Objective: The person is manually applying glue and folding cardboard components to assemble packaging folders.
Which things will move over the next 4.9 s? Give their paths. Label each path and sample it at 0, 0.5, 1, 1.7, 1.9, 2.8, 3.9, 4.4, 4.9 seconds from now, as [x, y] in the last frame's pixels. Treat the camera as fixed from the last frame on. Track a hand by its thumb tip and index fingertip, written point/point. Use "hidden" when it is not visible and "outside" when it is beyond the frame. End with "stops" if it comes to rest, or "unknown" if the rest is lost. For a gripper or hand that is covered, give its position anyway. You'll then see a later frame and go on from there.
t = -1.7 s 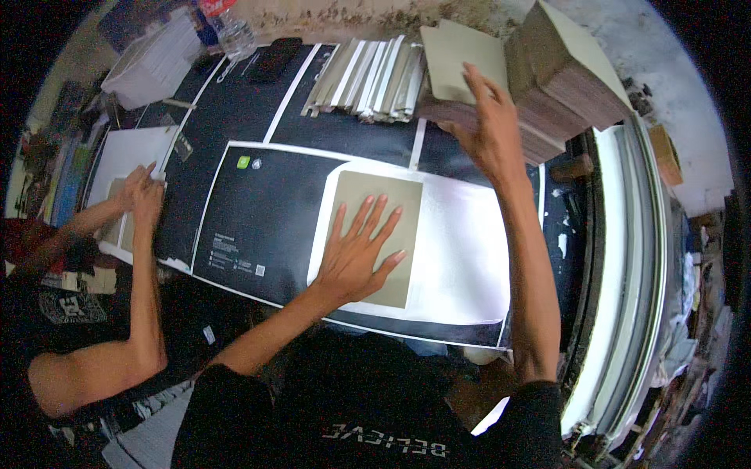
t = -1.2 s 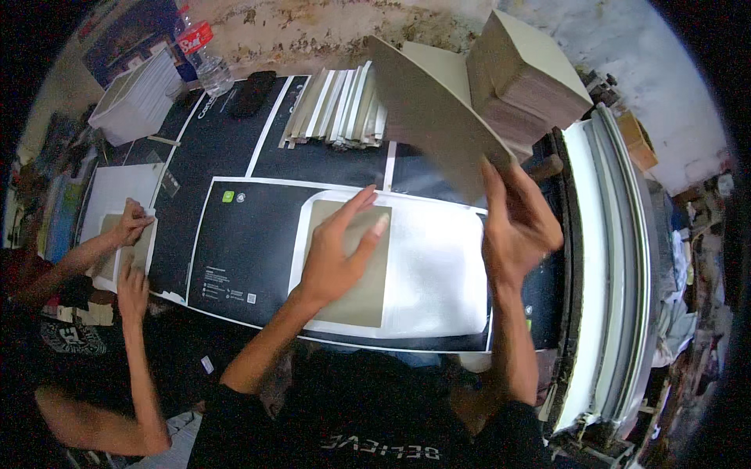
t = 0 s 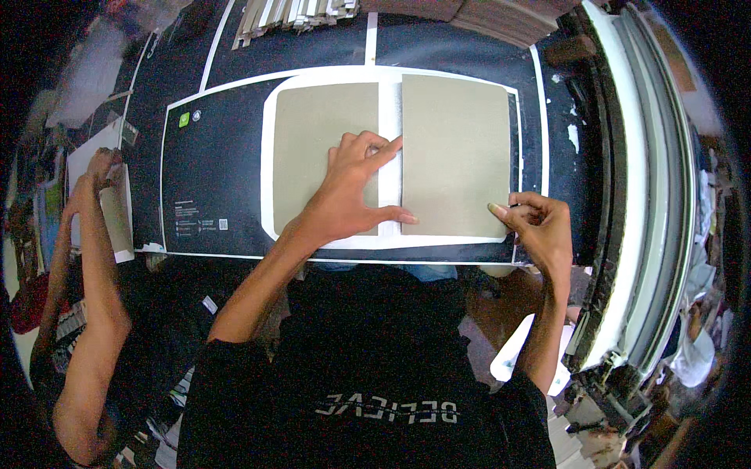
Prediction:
grey cardboard panel: [455, 155] [455, 155] [452, 160] [454, 160] [448, 161] [437, 166] [437, 158] stops
narrow white spine strip: hidden hidden hidden hidden hidden hidden [248, 17] [218, 25] [407, 125]
left hand: [406, 222]/[402, 144] [409, 225]/[402, 146] [410, 223]/[407, 133] [407, 229]/[417, 127] [399, 228]/[410, 128] [377, 204]/[392, 135] [242, 34]/[238, 45] [212, 42]/[204, 52] [370, 200]/[376, 191]
right hand: [496, 208]/[507, 209] [495, 212]/[507, 215] [494, 213]/[507, 214] [492, 214]/[509, 214] [488, 197]/[514, 155] [463, 223]/[480, 129] [468, 222]/[483, 147] [468, 221]/[484, 153] [390, 194]/[393, 185]

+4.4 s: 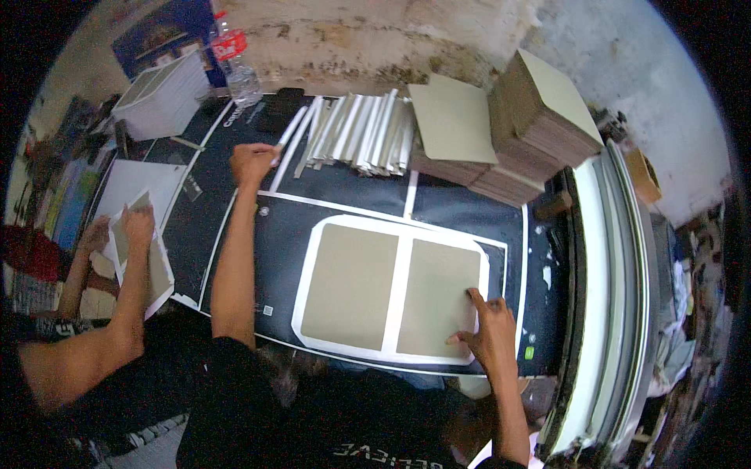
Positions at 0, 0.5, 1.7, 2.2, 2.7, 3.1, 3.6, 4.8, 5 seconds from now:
narrow white spine strip: [289, 134] [423, 268] [396, 282] stops
black smartphone: [279, 110] [279, 110] [279, 110] [279, 110] [279, 110] [279, 110] [279, 110] [302, 171] [303, 172]
left hand: [281, 147]/[270, 152] [390, 320]/[394, 314] [395, 298]/[405, 253] [396, 298]/[404, 251] unknown
right hand: [456, 343]/[473, 292] [404, 318]/[405, 312] [391, 328]/[391, 336] [399, 329]/[408, 334] [393, 339]/[407, 336] [394, 334]/[408, 336] [406, 335]/[409, 326] [342, 132]/[338, 131] [339, 137]/[341, 134]

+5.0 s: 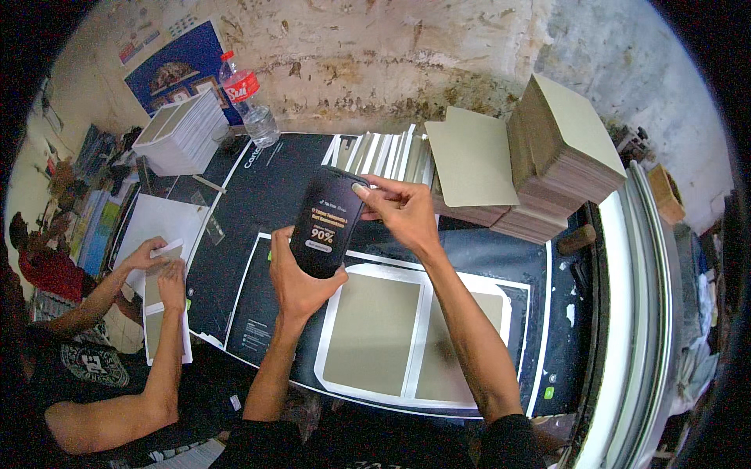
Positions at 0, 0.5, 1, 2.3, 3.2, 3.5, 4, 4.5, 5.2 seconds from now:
narrow white spine strip: [417, 340] [417, 340] [417, 340] [422, 340] [435, 343] stops
black smartphone: [325, 222] [326, 222] [293, 179] [303, 189] stops
left hand: [336, 265]/[298, 230] [336, 263]/[297, 228] [299, 203]/[264, 183] [416, 346]/[427, 295] [478, 329]/[497, 288] [480, 332]/[498, 286] [478, 324]/[502, 272] [476, 329]/[491, 292] [475, 328]/[491, 296]
right hand: [359, 188]/[361, 181] [371, 177]/[360, 183] [459, 282]/[457, 275] [414, 389]/[437, 321] [504, 308]/[508, 290] [502, 302]/[503, 291] [479, 319]/[486, 311] [503, 311]/[516, 262] [503, 306]/[515, 253]

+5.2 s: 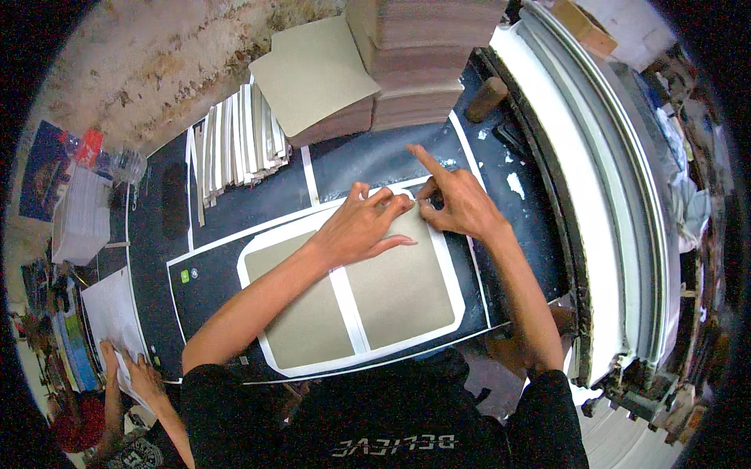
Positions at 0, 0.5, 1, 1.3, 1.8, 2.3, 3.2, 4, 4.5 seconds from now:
left hand: [407, 245]/[410, 203] [408, 205]/[423, 171] [405, 207]/[416, 178] [395, 225]/[413, 199] [408, 209]/[421, 166] [409, 203]/[431, 167] [397, 237]/[409, 191] [394, 293]/[382, 240] [386, 301]/[373, 273]
right hand: [429, 208]/[413, 145] [432, 209]/[430, 196] [432, 205]/[430, 195] [429, 199]/[429, 192] [439, 204]/[439, 198] [429, 204]/[428, 196] [425, 230]/[437, 173] [407, 235]/[424, 175] [394, 252]/[389, 207]

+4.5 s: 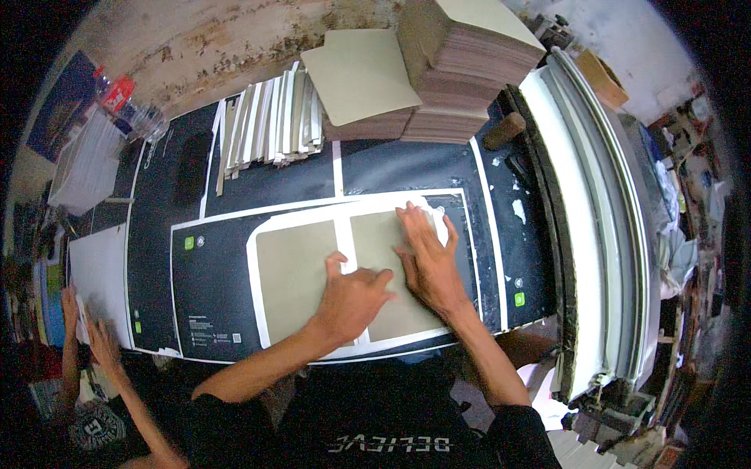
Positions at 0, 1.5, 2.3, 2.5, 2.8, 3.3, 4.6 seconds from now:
black smartphone: [192, 169] [193, 156] [214, 159] [214, 163] [218, 166] [237, 193] [231, 189]
left hand: [386, 298]/[379, 271] [233, 166]/[190, 144] [227, 184]/[188, 143] [229, 187]/[188, 146] [232, 188]/[191, 150] [236, 172]/[216, 160] [196, 170]/[200, 157]
right hand: [401, 253]/[407, 209] [282, 243]/[282, 200] [238, 142]/[239, 137] [231, 144]/[236, 139] [233, 142]/[239, 141] [248, 165]/[243, 177] [215, 207]/[234, 172]

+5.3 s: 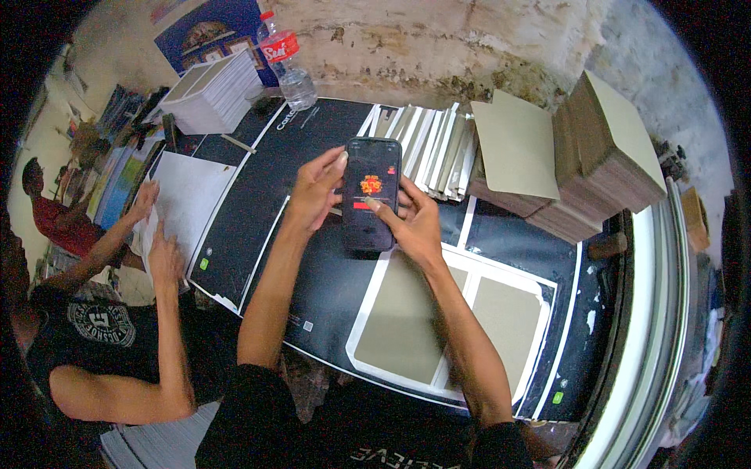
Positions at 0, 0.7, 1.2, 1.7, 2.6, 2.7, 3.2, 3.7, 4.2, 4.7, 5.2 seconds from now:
black smartphone: [371, 195] [342, 148] stops
left hand: [345, 158]/[350, 149] [328, 119]/[325, 119] [402, 268]/[390, 235] [405, 271]/[393, 239] [395, 252]/[389, 222] [393, 253]/[388, 222] [389, 251]/[386, 220] [390, 247]/[380, 218] [382, 255]/[378, 214] [386, 250]/[373, 213] [386, 248]/[373, 214]
right hand: [370, 201]/[387, 171] [414, 259]/[409, 228] [425, 280]/[416, 231] [417, 278]/[409, 235] [413, 247]/[407, 237] [413, 248]/[406, 235] [409, 254]/[404, 240] [405, 261]/[405, 247] [415, 270]/[408, 257] [405, 255]/[399, 245] [411, 270]/[411, 265]

